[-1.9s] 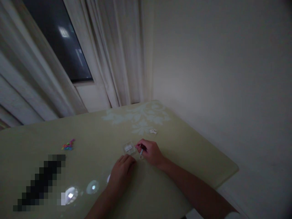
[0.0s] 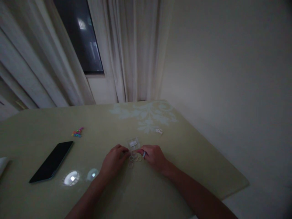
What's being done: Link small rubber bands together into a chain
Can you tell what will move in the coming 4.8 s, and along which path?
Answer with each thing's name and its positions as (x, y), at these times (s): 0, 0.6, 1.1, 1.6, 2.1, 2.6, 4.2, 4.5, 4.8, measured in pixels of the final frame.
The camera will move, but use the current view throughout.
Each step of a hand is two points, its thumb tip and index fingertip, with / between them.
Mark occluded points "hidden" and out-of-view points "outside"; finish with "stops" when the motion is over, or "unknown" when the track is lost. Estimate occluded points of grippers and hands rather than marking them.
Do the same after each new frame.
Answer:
black smartphone: (53, 161) (53, 161) (53, 161) (53, 161) (53, 161) (53, 161) hidden (59, 152) (70, 148)
small pink rubber band: hidden (132, 154) (134, 153) (135, 153) (137, 152) (138, 154) hidden hidden hidden
left hand: (128, 152)/(129, 153) (128, 152)/(128, 153) (132, 152)/(131, 152) (134, 154)/(133, 155) (130, 151)/(132, 149) (137, 155)/(136, 159) unknown
right hand: (138, 151)/(139, 154) (135, 155)/(136, 154) (135, 156)/(136, 152) (137, 154)/(136, 153) (138, 153)/(137, 154) (140, 153)/(139, 154) (143, 146)/(142, 148) stops

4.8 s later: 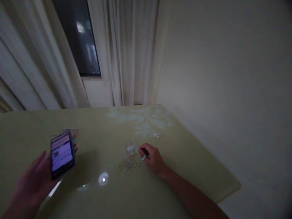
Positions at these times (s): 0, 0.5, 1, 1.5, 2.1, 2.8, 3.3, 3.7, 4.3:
black smartphone: (62, 154) (64, 154) (66, 155) (67, 153) (65, 152) (65, 149) (64, 155) (64, 159) (64, 164)

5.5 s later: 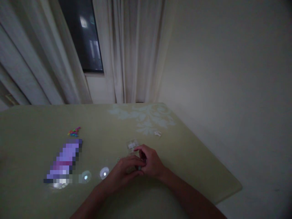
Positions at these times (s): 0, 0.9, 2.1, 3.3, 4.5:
left hand: (143, 172)/(146, 166) (138, 171)/(141, 167) (139, 172)/(140, 167) (144, 185)/(135, 183) (146, 184)/(145, 187)
right hand: (137, 167)/(133, 152) (132, 167)/(131, 154) (132, 168)/(129, 155) (134, 182)/(124, 164) (141, 176)/(130, 169)

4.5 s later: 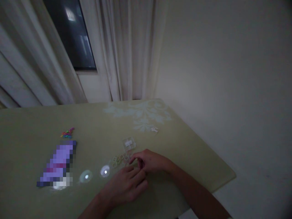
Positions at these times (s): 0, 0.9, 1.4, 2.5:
left hand: (145, 179)/(143, 182) (135, 161)/(140, 158) (137, 158)/(138, 155) (138, 159)/(135, 163)
right hand: (140, 172)/(129, 166) (136, 146)/(131, 145) (136, 148)/(131, 146) (136, 159)/(127, 149)

